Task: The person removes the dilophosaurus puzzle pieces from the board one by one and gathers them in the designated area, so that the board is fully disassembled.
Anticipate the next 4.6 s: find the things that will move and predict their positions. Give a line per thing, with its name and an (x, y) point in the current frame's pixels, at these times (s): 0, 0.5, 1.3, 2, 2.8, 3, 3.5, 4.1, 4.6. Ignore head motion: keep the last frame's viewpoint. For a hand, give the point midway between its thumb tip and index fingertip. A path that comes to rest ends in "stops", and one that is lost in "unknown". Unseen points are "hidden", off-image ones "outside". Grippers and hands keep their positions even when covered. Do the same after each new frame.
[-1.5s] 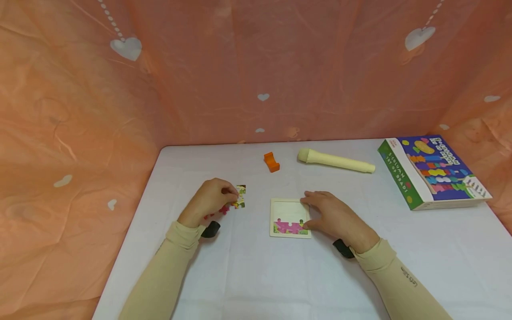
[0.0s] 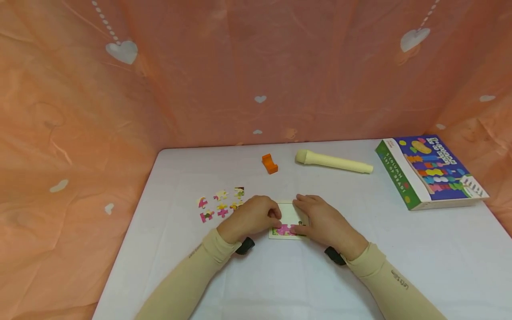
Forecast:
pink and green corner puzzle piece: (278, 229) (278, 230) (278, 230) (278, 230) (278, 229) (278, 229) (255, 228) (205, 232) (207, 233)
left hand: (278, 224) (278, 226) (277, 225) (277, 224) (277, 223) (277, 222) (252, 218) (201, 225) (202, 223)

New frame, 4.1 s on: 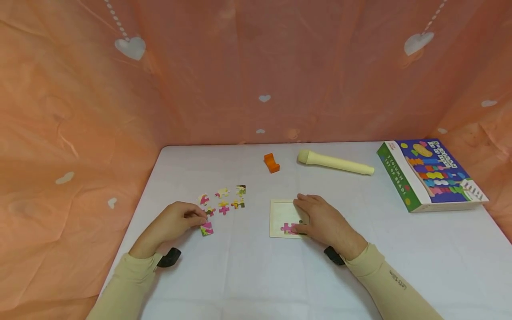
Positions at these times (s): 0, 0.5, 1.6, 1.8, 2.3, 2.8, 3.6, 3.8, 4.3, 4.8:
pink edge puzzle piece: (288, 228) (288, 228) (292, 229) (291, 229) (292, 229) (292, 229) (291, 228) (291, 228) (288, 227) (241, 220)
left hand: (203, 222) (203, 220) (285, 228) (285, 228) (285, 230) (284, 229) (285, 225) (286, 225) (283, 222) (236, 217)

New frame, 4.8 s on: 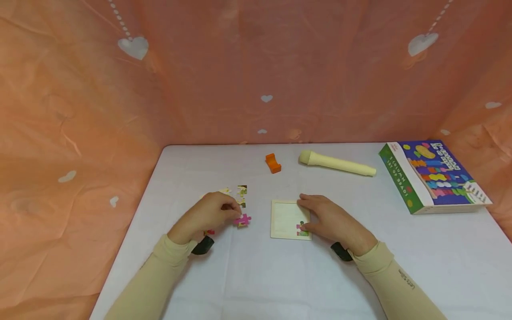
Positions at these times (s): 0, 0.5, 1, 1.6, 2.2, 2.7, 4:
pink edge puzzle piece: (242, 220) (225, 223) stops
left hand: (237, 217) (220, 221) (222, 219) (287, 222) (300, 227) (300, 228) (300, 222)

